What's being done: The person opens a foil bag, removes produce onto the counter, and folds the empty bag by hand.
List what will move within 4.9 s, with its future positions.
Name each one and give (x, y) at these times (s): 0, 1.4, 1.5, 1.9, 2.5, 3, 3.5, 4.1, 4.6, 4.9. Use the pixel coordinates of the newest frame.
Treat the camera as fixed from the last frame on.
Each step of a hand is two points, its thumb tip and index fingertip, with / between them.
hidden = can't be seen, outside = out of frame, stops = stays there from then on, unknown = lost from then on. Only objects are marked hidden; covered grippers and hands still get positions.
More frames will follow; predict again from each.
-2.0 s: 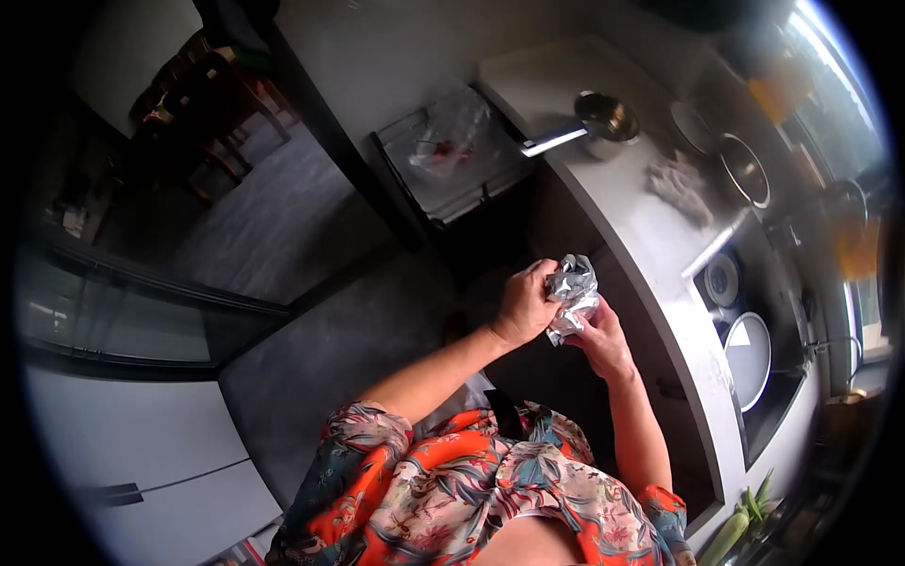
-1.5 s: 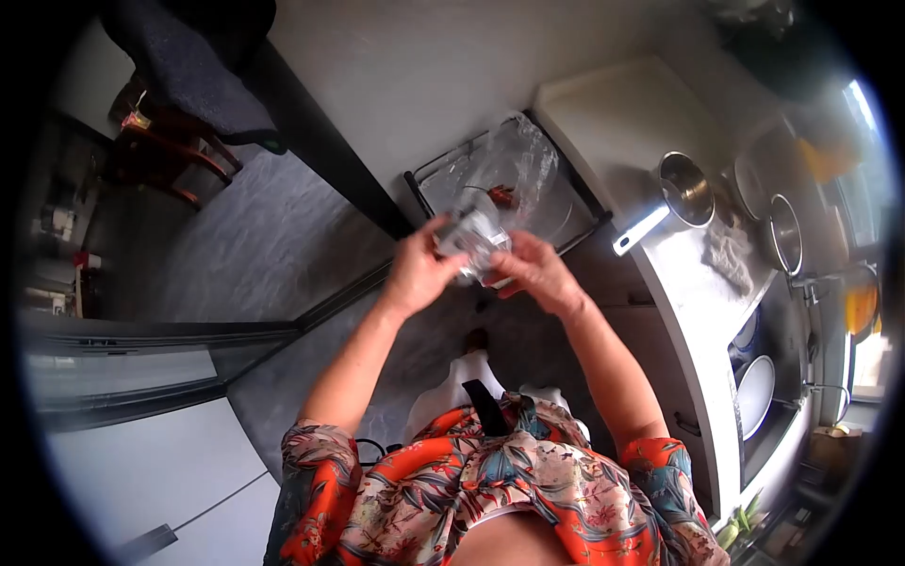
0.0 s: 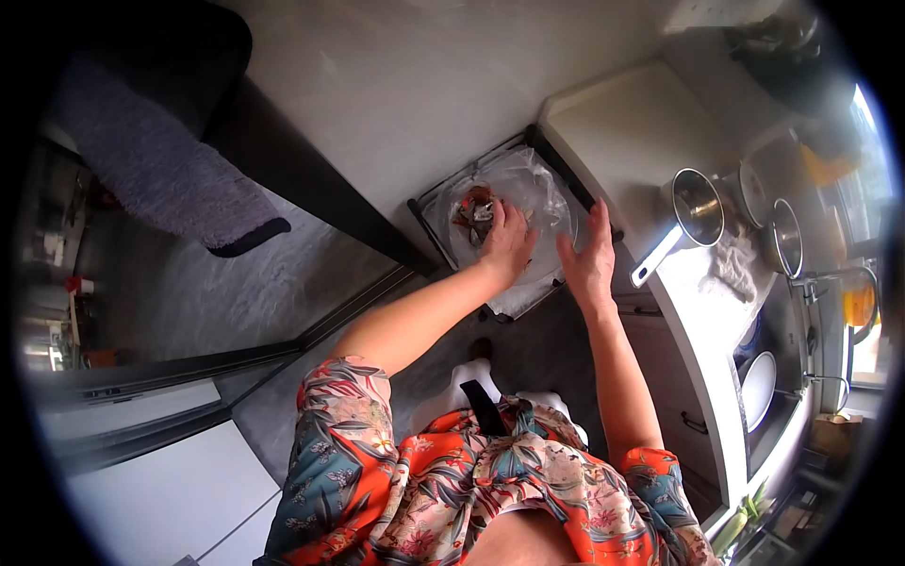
silver foil zip bag: (478, 218) (515, 182) (495, 180) (512, 235) (501, 224) (493, 220) (485, 227) (519, 325) (480, 390) (504, 396)
left hand: (520, 248)/(528, 224) (470, 201)/(464, 184) (481, 204)/(465, 171) (504, 263)/(514, 214) (416, 248)/(407, 234) (396, 272)/(397, 225) (445, 275)/(434, 259) (505, 363)/(494, 369) (471, 422)/(456, 437) (463, 428)/(458, 434)
right hand: (563, 232)/(596, 198) (594, 171)/(598, 166) (568, 195)/(593, 176) (523, 248)/(530, 220) (588, 271)/(582, 255) (578, 273)/(564, 267) (529, 310)/(530, 297) (568, 343)/(563, 323) (510, 417)/(506, 398) (527, 411)/(524, 397)

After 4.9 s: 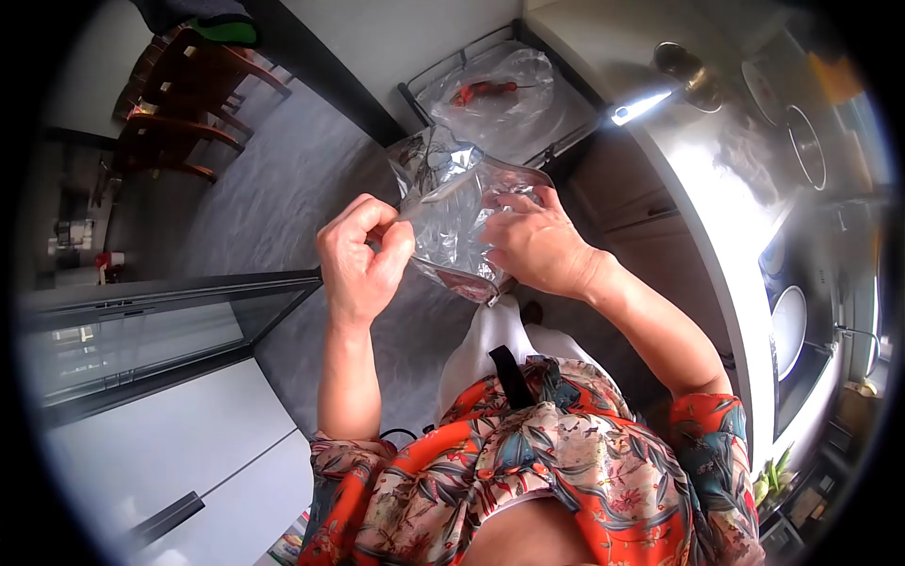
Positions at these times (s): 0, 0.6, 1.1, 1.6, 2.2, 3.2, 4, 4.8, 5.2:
silver foil zip bag: (460, 215) (494, 235) (456, 290) (456, 281) (437, 270) (449, 249) (530, 267) (580, 259) (591, 270)
left hand: (398, 225)/(392, 233) (460, 176)/(445, 197) (435, 276)/(433, 249) (448, 263)/(443, 254) (368, 242)/(366, 234) (319, 200)/(320, 175) (507, 256)/(512, 245) (529, 262)/(533, 250) (565, 269)/(567, 254)
right hand: (498, 256)/(497, 244) (486, 345)/(447, 321) (465, 289)/(459, 266) (464, 269)/(462, 242) (520, 242)/(526, 230) (576, 237)/(577, 226) (588, 264)/(592, 251) (643, 250)/(645, 249) (645, 256)/(645, 255)

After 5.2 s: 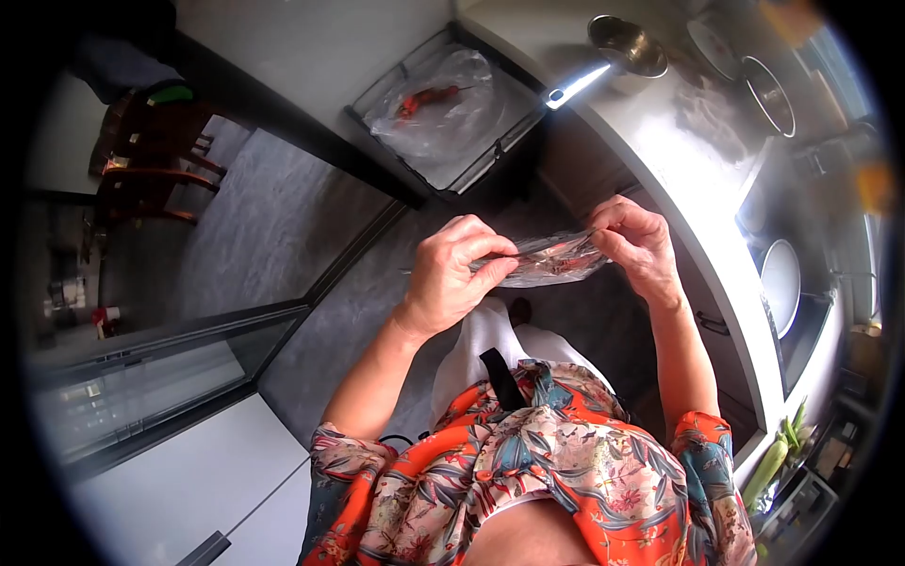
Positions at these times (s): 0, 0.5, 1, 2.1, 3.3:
silver foil zip bag: (537, 260) (562, 253) (569, 246) (587, 257) (557, 263)
left hand: (511, 264)/(510, 249) (481, 267)/(477, 256) (529, 294)/(527, 290) (555, 314)/(553, 301) (553, 298)/(552, 299)
right hand: (594, 237)/(594, 236) (653, 204)/(649, 198) (579, 251)/(564, 275) (581, 280)/(571, 296) (576, 292)/(573, 291)

